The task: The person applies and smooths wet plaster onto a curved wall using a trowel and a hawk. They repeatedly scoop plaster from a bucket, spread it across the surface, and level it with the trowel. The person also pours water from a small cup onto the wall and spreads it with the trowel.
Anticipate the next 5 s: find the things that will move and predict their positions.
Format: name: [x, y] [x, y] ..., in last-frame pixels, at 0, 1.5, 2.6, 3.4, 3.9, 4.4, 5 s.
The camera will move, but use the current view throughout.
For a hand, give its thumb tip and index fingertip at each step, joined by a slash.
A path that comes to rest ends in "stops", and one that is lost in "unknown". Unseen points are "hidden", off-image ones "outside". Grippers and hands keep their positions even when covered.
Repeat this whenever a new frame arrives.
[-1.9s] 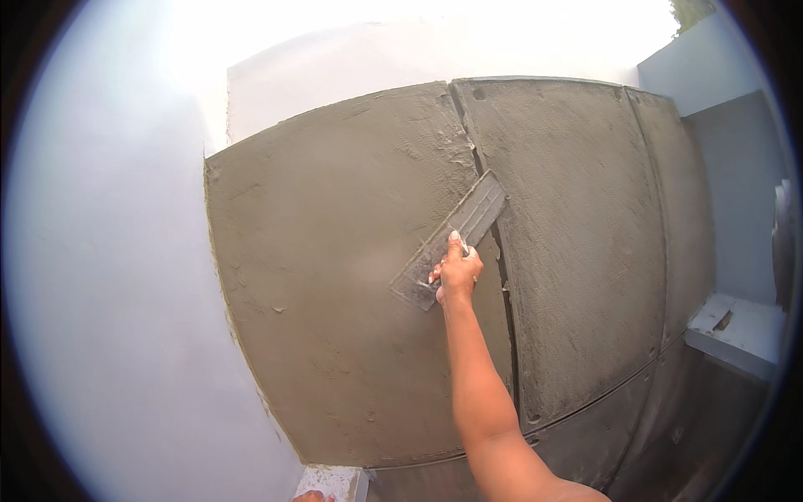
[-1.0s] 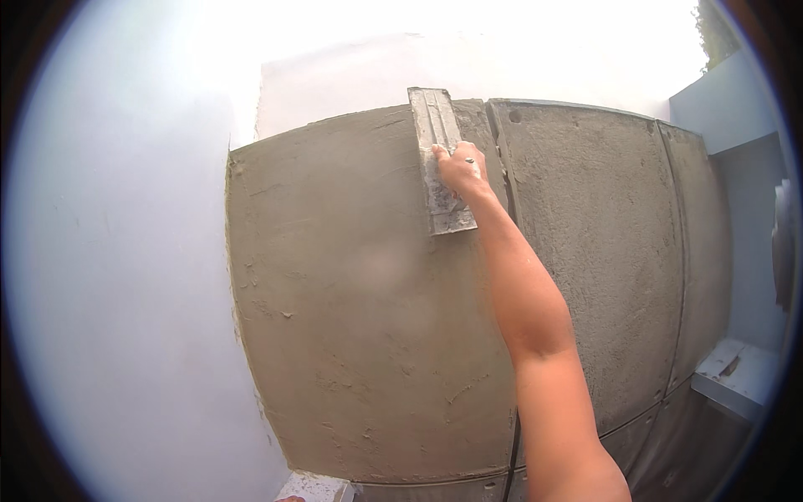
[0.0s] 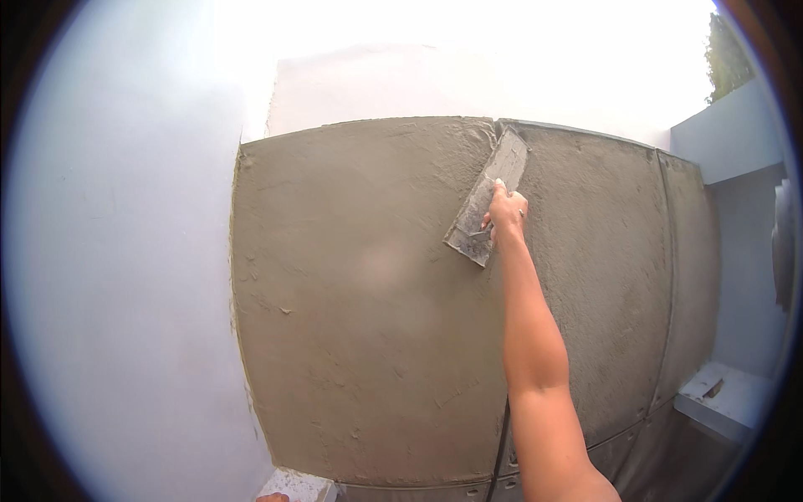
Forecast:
rectangular plastering trowel: [488, 198] [324, 375] [448, 262] [398, 474] hidden outside outside
left hand: outside [313, 491]/[304, 498] [313, 490]/[306, 496] [305, 490]/[296, 498] [302, 492]/[290, 499] outside unknown
right hand: [497, 179]/[499, 196] [329, 380]/[344, 369] [450, 249]/[456, 267] [401, 485]/[412, 476] unknown

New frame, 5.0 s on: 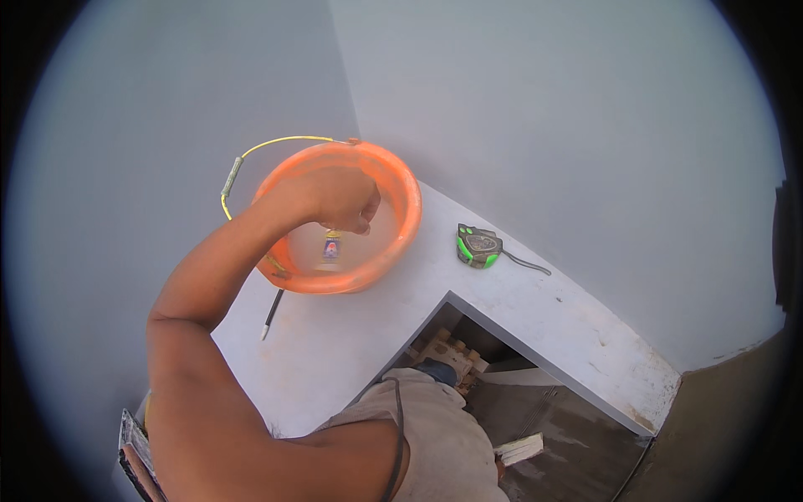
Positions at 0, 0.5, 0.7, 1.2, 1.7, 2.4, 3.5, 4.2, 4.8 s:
rectangular plastering trowel: [512, 453] [501, 468] [492, 477] [465, 474] [399, 495] [428, 499] hidden [377, 482] [375, 478]
small yellow plastic cup: [331, 248] [338, 236] [344, 202] [548, 144] [711, 418] hidden hidden outside [715, 387]
left hand: [358, 232]/[352, 224] [332, 216]/[332, 216] [330, 186]/[332, 182] [537, 97]/[544, 93] [710, 402]/[707, 393] unknown
right hand: [492, 457]/[488, 458] [482, 462]/[477, 465] [475, 461]/[471, 464] [460, 472]/[455, 467] [395, 476]/[393, 477] [435, 501]/[431, 501] [434, 501]/outside [377, 477]/[371, 479] [374, 473]/[371, 476]

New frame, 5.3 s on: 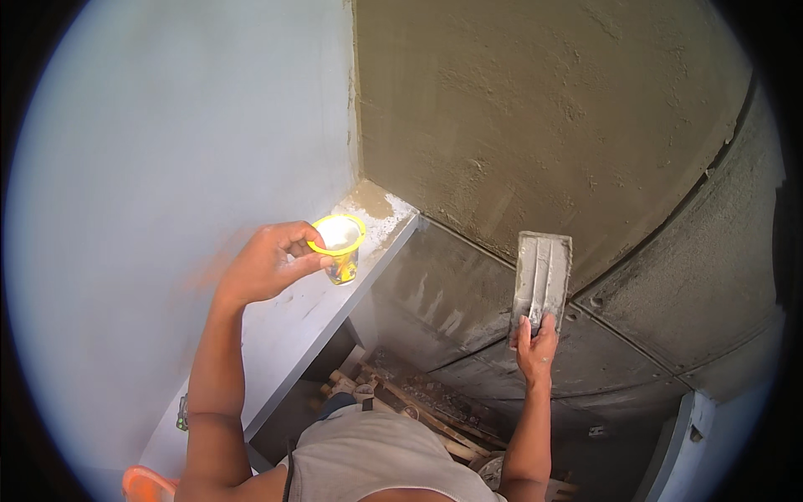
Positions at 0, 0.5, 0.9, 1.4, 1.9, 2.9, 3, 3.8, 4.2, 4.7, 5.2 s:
rectangular plastering trowel: [541, 289] [482, 177] [663, 38] [453, 100] outside outside outside outside [454, 12] [468, 189] [437, 204]
small yellow plastic cup: [339, 247] [415, 333] [409, 317] [442, 329] [433, 332] [436, 339] [436, 339] [464, 340] [442, 348] [440, 347] [429, 347]
left hand: [327, 264]/[317, 254] [411, 344]/[407, 333] [406, 330]/[400, 319] [439, 339]/[442, 326] [433, 335]/[434, 327] [439, 346]/[441, 338] [440, 346]/[443, 338] [459, 342]/[459, 336] [449, 349]/[449, 341] [441, 349]/[443, 341] [422, 348]/[425, 341]
right hand: [523, 319]/[531, 324] [471, 194]/[487, 192] [656, 38]/[666, 64] [448, 122]/[472, 119] outside/[660, 8] outside outside outside [450, 15]/[476, 6] [465, 201]/[482, 204] [421, 220]/[438, 218]

